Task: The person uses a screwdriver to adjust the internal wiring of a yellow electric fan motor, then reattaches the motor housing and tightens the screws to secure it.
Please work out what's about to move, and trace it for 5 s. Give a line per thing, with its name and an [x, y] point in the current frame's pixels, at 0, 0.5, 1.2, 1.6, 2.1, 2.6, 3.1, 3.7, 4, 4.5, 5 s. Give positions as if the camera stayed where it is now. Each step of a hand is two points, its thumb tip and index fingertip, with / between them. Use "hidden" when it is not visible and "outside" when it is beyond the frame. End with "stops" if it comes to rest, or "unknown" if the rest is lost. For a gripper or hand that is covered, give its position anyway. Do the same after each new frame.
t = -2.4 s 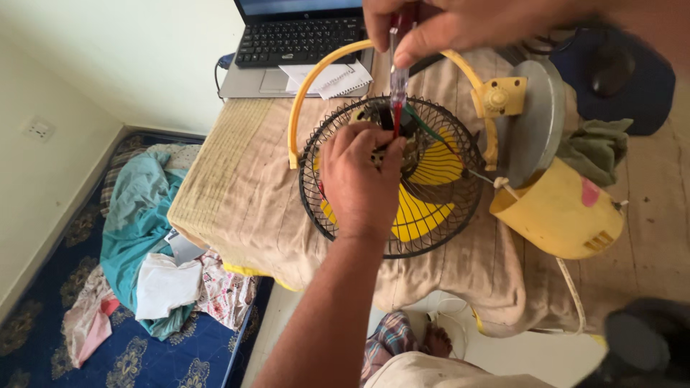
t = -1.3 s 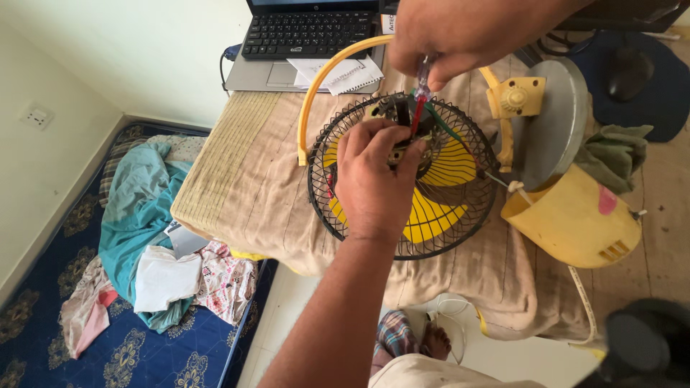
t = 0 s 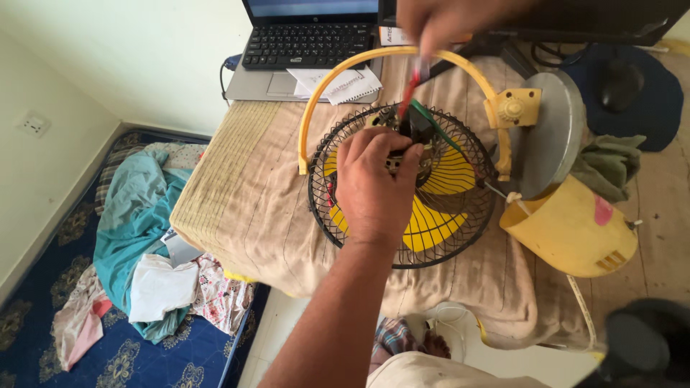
red and clear screwdriver: [418, 69] [402, 31] [388, 52] [387, 51] [387, 52] [378, 52] stops
left hand: [417, 148]/[404, 145] [412, 116]/[380, 123] [407, 143]/[380, 118] [406, 141]/[373, 113] stops
right hand: [407, 118]/[414, 84] [390, 67]/[391, 55] [392, 23]/[382, 37] [395, 32]/[380, 43] [389, 41]/[377, 42] [379, 48]/[366, 34] [384, 23]/[369, 3] [368, 11]/[369, 13] [377, 17]/[356, 8] [372, 25]/[361, 9] [365, 30]/[368, 6]

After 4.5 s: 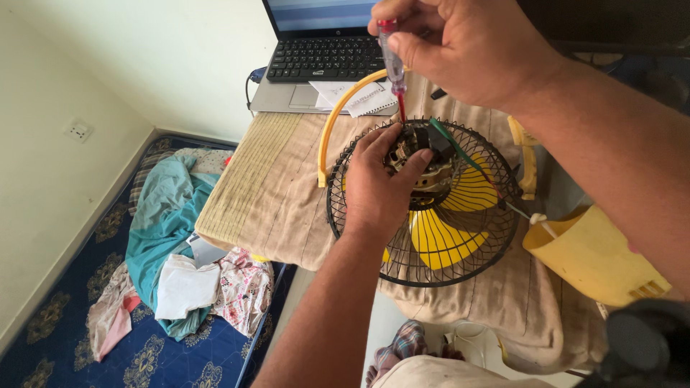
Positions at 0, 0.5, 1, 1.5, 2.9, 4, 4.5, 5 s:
red and clear screwdriver: [395, 71] [398, 70] [398, 73] [395, 76] [401, 89] hidden [449, 116] [517, 131]
left hand: [427, 157]/[396, 126] [427, 156]/[397, 126] [426, 158]/[397, 127] [427, 157]/[384, 122] [426, 162]/[397, 131] [435, 171]/[395, 128] [443, 192]/[397, 125] [447, 187]/[384, 116]
right hand: [394, 43]/[384, 28] [386, 48]/[391, 24] [383, 44]/[390, 30] [387, 67]/[371, 38] [404, 95]/[397, 78] unknown

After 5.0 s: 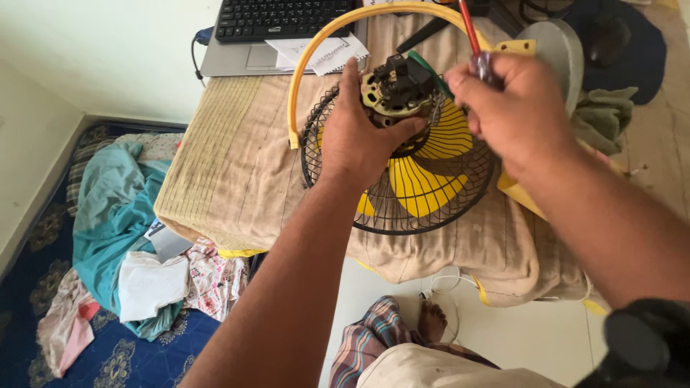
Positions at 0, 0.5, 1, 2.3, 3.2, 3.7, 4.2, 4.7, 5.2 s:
red and clear screwdriver: [481, 61] [441, 38] [421, 38] [364, 55] [367, 53] [365, 55] [375, 50] [451, 26] [477, 114]
caged yellow fan with motor: [400, 145] [398, 145] [395, 141] [414, 133] [405, 133] [405, 133] [411, 134] [414, 133] [405, 139]
left hand: [419, 129]/[349, 66] [422, 125]/[351, 66] [432, 100]/[372, 71] [395, 99]/[373, 94] [410, 99]/[374, 89] [410, 99]/[373, 82] [415, 98]/[376, 84] [398, 69]/[367, 69] [398, 76]/[375, 61]
right hand: [452, 84]/[449, 81] [412, 66]/[430, 56] [408, 55]/[408, 60] [381, 78]/[357, 88] [388, 82]/[360, 90] [381, 86]/[365, 89] [382, 79]/[362, 82] [441, 62]/[430, 52] [458, 137]/[452, 126]

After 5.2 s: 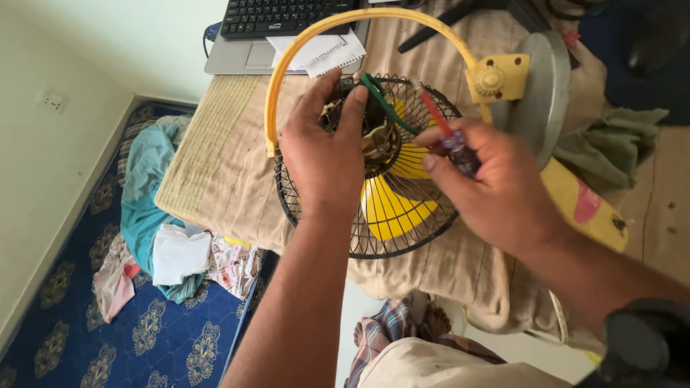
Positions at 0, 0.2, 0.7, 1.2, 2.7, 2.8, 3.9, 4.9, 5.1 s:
red and clear screwdriver: [452, 140] [441, 162] [454, 153] [453, 165] [381, 34] [385, 36] [383, 35] [351, 51] [348, 69]
left hand: [360, 95]/[341, 75] [362, 95]/[345, 77] [367, 126]/[349, 79] [376, 145]/[346, 82] [377, 143]/[336, 83] stops
right hand: [428, 164]/[423, 150] [418, 182]/[416, 166] [428, 175]/[427, 138] [431, 196]/[431, 154] [390, 46]/[374, 37] [393, 44]/[379, 34] [388, 50]/[367, 42] [360, 56]/[353, 38] [366, 58]/[364, 33]

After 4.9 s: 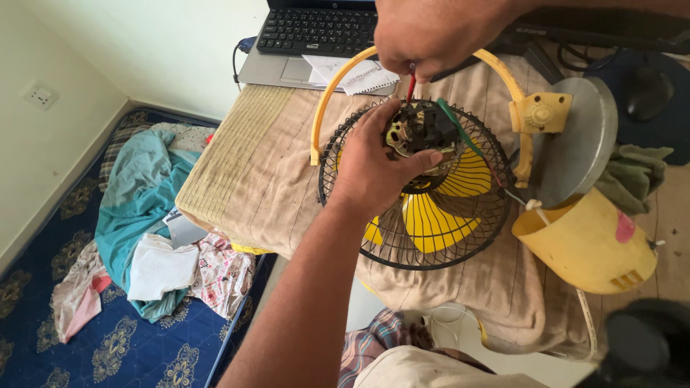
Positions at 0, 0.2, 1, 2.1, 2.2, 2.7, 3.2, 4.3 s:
red and clear screwdriver: [413, 75] [409, 91] [411, 83] [427, 27] [473, 33] [479, 116] [479, 112] [472, 110]
right hand: [422, 81]/[416, 65] [429, 83]/[428, 62] [434, 87]/[457, 55] [447, 58]/[467, 35] [475, 54]/[487, 39] [487, 130]/[492, 107] [489, 123]/[494, 104] [479, 114]/[488, 98]

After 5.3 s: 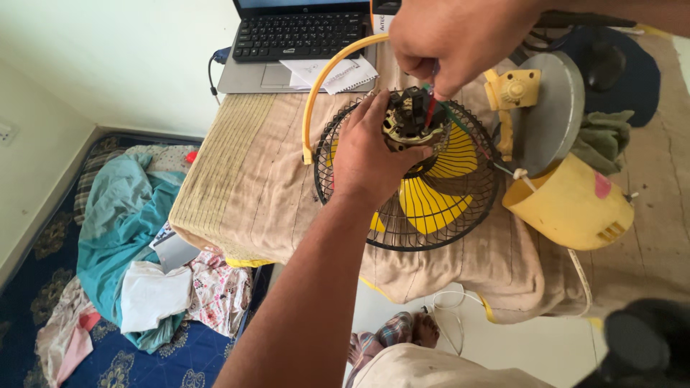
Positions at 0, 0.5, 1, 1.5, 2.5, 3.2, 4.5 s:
red and clear screwdriver: [433, 91] [434, 100] outside hidden hidden [665, 227] hidden
yellow plastic motor housing: [570, 204] [570, 204] [570, 204] [570, 204] [623, 213] [615, 145] [410, 93]
caged yellow fan with motor: [408, 165] [409, 167] [412, 169] [420, 172] stops
left hand: [429, 156]/[383, 90] [427, 155]/[382, 93] [428, 158]/[385, 91] [428, 160]/[389, 95] [448, 162]/[388, 106] [561, 180]/[502, 148] [448, 128]/[389, 103]
right hand: [445, 95]/[447, 70] [448, 109]/[457, 67] [636, 153]/[631, 144] [605, 223]/[610, 210] [589, 265]/[670, 206] [587, 224]/outside [460, 102]/[444, 1]

